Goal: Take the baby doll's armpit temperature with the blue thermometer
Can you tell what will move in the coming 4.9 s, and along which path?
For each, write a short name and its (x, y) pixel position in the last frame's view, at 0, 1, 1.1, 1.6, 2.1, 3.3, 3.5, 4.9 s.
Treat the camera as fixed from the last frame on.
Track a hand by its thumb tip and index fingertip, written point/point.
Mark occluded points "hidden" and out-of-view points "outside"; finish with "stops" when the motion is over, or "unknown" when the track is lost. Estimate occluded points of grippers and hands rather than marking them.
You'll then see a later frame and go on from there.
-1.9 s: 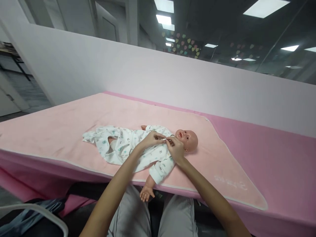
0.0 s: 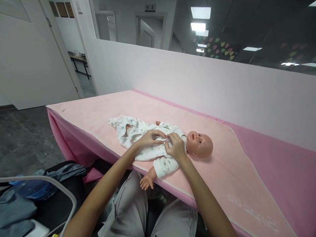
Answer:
left hand: (164, 143)/(167, 139) (164, 140)/(167, 139) (164, 139)/(167, 139) (164, 138)/(164, 140) (164, 137)/(165, 136) (154, 143)/(156, 142) stops
right hand: (168, 142)/(165, 139) (167, 139)/(166, 140) (167, 139)/(165, 140) (168, 138)/(165, 139) (166, 139)/(165, 138) (156, 141)/(157, 143) stops

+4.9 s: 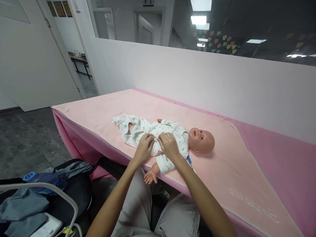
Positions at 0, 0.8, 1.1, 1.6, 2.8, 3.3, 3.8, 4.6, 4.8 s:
blue thermometer: (191, 163) (191, 163) (191, 163) (191, 163) (200, 162) (204, 159) (208, 160) (194, 159) (192, 157)
left hand: (154, 140)/(158, 140) (153, 139)/(156, 137) (154, 139)/(157, 139) (151, 140)/(154, 134) (159, 122)/(162, 121) stops
right hand: (158, 138)/(159, 140) (159, 137)/(160, 139) (159, 138)/(160, 139) (188, 157)/(192, 151) (213, 151)/(208, 146) (208, 147)/(205, 143) (196, 159)/(194, 155) (197, 166)/(190, 160) (198, 163)/(188, 156)

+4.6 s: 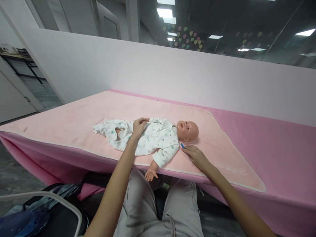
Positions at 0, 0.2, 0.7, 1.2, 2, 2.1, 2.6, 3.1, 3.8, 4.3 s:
left hand: (146, 122)/(149, 121) (146, 122)/(149, 121) (168, 125)/(170, 127) (169, 129)/(170, 131) (171, 127)/(171, 130) (171, 127)/(172, 130) (170, 126)/(171, 129) (160, 135)/(161, 136) (160, 132)/(161, 131) (159, 134)/(161, 133)
right hand: (188, 153)/(181, 150) (188, 150)/(179, 147) (168, 129)/(164, 128) (169, 132)/(166, 128) (170, 130)/(167, 127) (171, 130)/(167, 126) (172, 131)/(168, 127) (171, 134)/(165, 133) (163, 137)/(157, 135) (164, 137)/(158, 136)

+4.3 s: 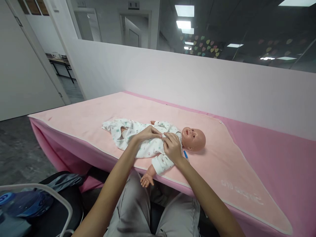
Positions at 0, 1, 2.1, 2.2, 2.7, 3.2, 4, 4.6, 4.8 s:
left hand: (162, 137)/(164, 137) (162, 137)/(163, 134) (150, 134)/(150, 135) (149, 135)/(150, 137) (152, 141)/(149, 138) (151, 138)/(149, 137) (150, 139)/(148, 136) (147, 138)/(149, 136) (149, 137)/(152, 136)
right hand: (166, 141)/(161, 140) (170, 139)/(165, 137) (170, 137)/(166, 136) (170, 137)/(166, 137) (169, 137)/(166, 137) (170, 137)/(166, 138) (169, 138)/(166, 138) (168, 138)/(165, 138) (171, 142)/(168, 139)

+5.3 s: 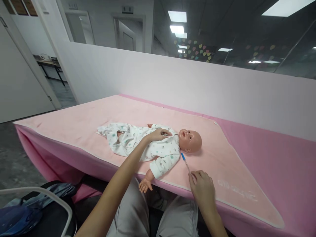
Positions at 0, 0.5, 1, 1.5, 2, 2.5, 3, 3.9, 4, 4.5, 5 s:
blue thermometer: (187, 165) (189, 150) (165, 130) (165, 132) (165, 135) hidden hidden hidden hidden hidden hidden
left hand: (168, 136)/(171, 135) (166, 132)/(166, 134) (164, 130)/(165, 131) (160, 121)/(161, 121) (160, 125)/(156, 129) stops
right hand: (193, 173)/(192, 176) (199, 160)/(198, 158) (170, 133)/(166, 132) (170, 133)/(167, 133) (169, 135)/(167, 136) (188, 132)/(185, 132) (197, 130)/(190, 132) (197, 130)/(188, 133) (197, 130)/(188, 133) (197, 130)/(189, 133) (198, 130)/(191, 131)

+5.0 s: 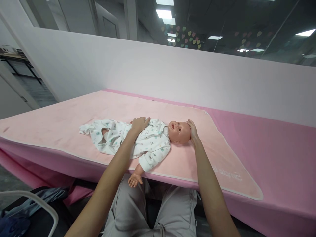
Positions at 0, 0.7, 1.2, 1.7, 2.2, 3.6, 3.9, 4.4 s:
left hand: (149, 119)/(146, 123) (149, 119)/(146, 123) (149, 119)/(146, 123) (149, 119)/(146, 123) (149, 118)/(146, 123) (148, 119)/(147, 121) (149, 118)/(148, 115) (157, 123)/(156, 127)

